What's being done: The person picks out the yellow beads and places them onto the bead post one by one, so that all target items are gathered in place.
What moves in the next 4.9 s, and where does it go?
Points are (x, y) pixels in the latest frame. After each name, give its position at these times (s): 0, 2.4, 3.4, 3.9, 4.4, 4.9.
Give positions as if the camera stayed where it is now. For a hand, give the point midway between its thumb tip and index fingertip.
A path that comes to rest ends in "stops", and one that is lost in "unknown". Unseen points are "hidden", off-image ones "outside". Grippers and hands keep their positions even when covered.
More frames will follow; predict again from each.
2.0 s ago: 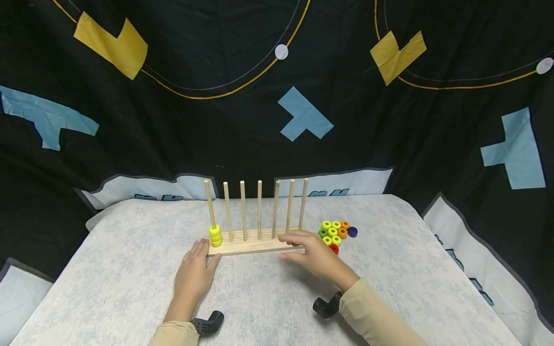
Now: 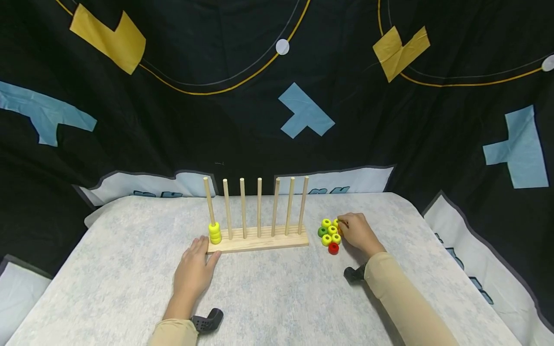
yellow bead: (336, 222) (331, 219) (292, 229) (263, 228) (249, 210) (245, 185)
right hand: (330, 220) (321, 217) (281, 229) (253, 228) (238, 211) (235, 186)

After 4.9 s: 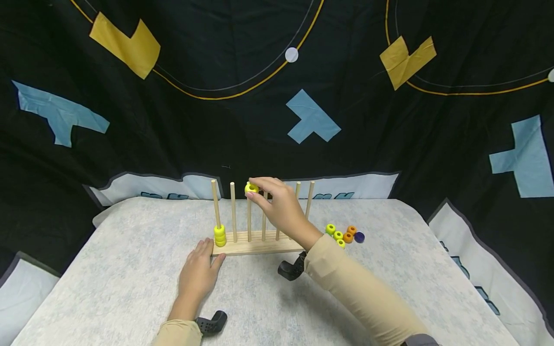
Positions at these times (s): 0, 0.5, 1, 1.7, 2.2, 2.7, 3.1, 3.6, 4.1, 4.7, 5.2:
yellow bead: (252, 188) (248, 174) (238, 171) (216, 176) (213, 179) (213, 181) (213, 183) (219, 224) stops
right hand: (242, 188) (238, 173) (228, 169) (207, 175) (203, 179) (203, 182) (204, 183) (204, 179) (210, 181) (220, 203) (228, 224)

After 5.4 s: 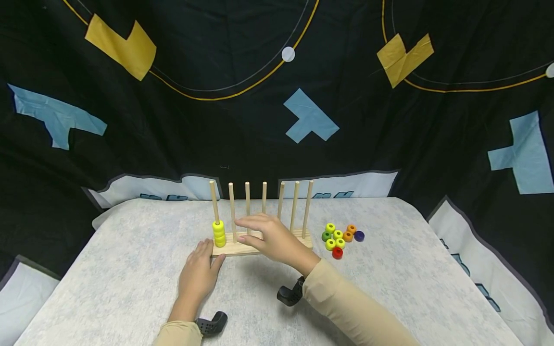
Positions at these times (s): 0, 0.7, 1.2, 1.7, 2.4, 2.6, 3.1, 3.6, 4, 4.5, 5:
right hand: (231, 230) (259, 244) (282, 240) (305, 229) (320, 221) stops

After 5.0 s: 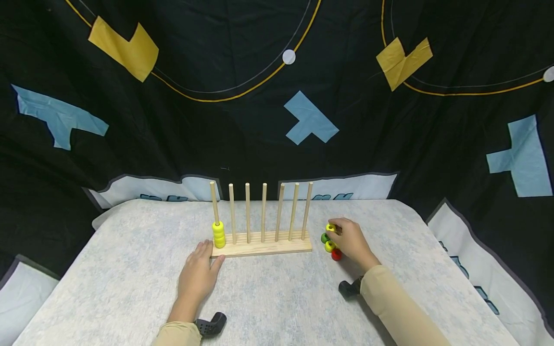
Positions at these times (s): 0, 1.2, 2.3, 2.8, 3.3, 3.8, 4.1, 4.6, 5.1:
yellow bead: (331, 228) (291, 232) (249, 192) (239, 178) (224, 176) (213, 177) (212, 180) stops
right hand: (320, 226) (281, 232) (240, 192) (230, 177) (216, 175) (205, 178) (204, 181) (202, 184) (203, 186)

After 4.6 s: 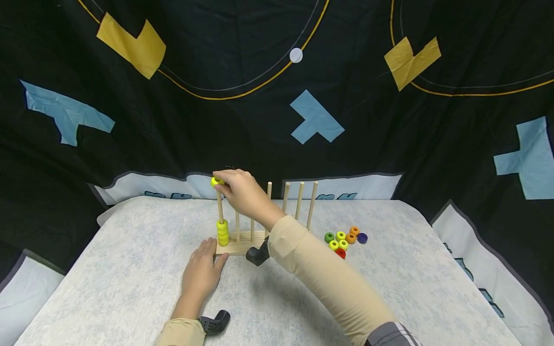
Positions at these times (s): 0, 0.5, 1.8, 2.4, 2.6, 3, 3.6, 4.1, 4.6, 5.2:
yellow bead: (216, 181) (216, 182) (216, 183) (222, 217) stops
right hand: (208, 182) (208, 184) (208, 186) (207, 186) (206, 184) (207, 188) (223, 219) (242, 243) (286, 246) (334, 242)

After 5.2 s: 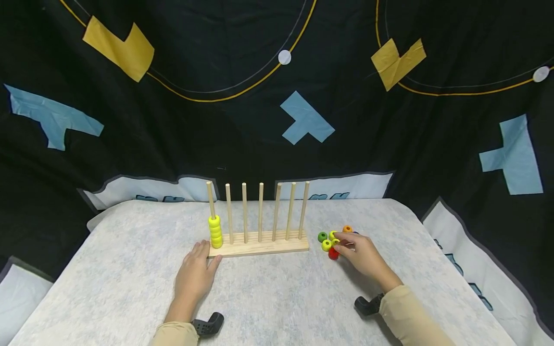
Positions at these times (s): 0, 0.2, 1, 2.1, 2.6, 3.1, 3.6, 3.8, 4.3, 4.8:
yellow bead: (335, 243) (335, 243) (335, 242) (330, 237) (301, 233) (263, 223) (243, 196) (240, 190) (230, 176) (211, 176)
right hand: (326, 241) (330, 240) (327, 241) (319, 236) (292, 233) (256, 224) (236, 197) (233, 191) (223, 177) (204, 177)

